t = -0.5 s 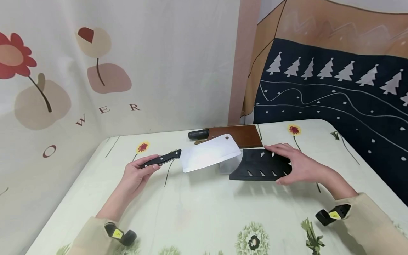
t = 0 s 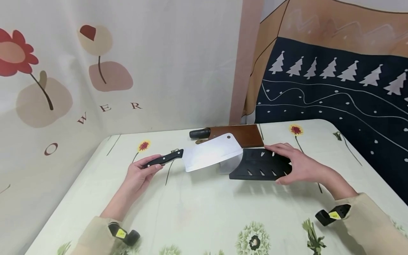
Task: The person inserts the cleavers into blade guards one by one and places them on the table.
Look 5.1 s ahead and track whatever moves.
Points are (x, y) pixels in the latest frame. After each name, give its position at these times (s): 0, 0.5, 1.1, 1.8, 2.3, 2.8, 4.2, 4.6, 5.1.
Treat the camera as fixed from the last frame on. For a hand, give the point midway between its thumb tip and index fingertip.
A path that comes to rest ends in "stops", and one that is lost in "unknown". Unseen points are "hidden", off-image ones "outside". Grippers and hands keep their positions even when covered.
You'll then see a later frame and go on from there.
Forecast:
steel cleaver with black riveted handle: (197, 155) (200, 156) (200, 159) (202, 166) (202, 176) (200, 183) (208, 176) (217, 174) (220, 175)
black slotted blade guard: (262, 164) (263, 161) (264, 164) (268, 164) (268, 172) (265, 181) (263, 175) stops
left hand: (154, 162) (158, 165) (158, 170) (159, 173) (159, 177) (159, 179) (168, 173) (176, 174) (181, 175)
right hand: (265, 165) (266, 162) (266, 165) (271, 164) (271, 170) (267, 177) (266, 173) stops

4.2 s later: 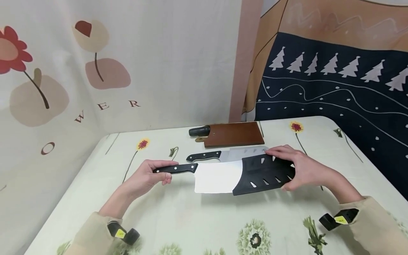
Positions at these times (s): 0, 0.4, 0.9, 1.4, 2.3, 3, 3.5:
steel cleaver with black riveted handle: (208, 175) (217, 172) (220, 173) (221, 175) (229, 177) (231, 180) (229, 184)
black slotted blade guard: (264, 174) (262, 170) (265, 171) (266, 170) (254, 178) (256, 182) (254, 188)
left hand: (168, 172) (176, 173) (180, 174) (181, 176) (196, 180) (198, 182) (195, 185)
right hand: (266, 171) (266, 168) (268, 169) (269, 168) (258, 175) (259, 177) (259, 186)

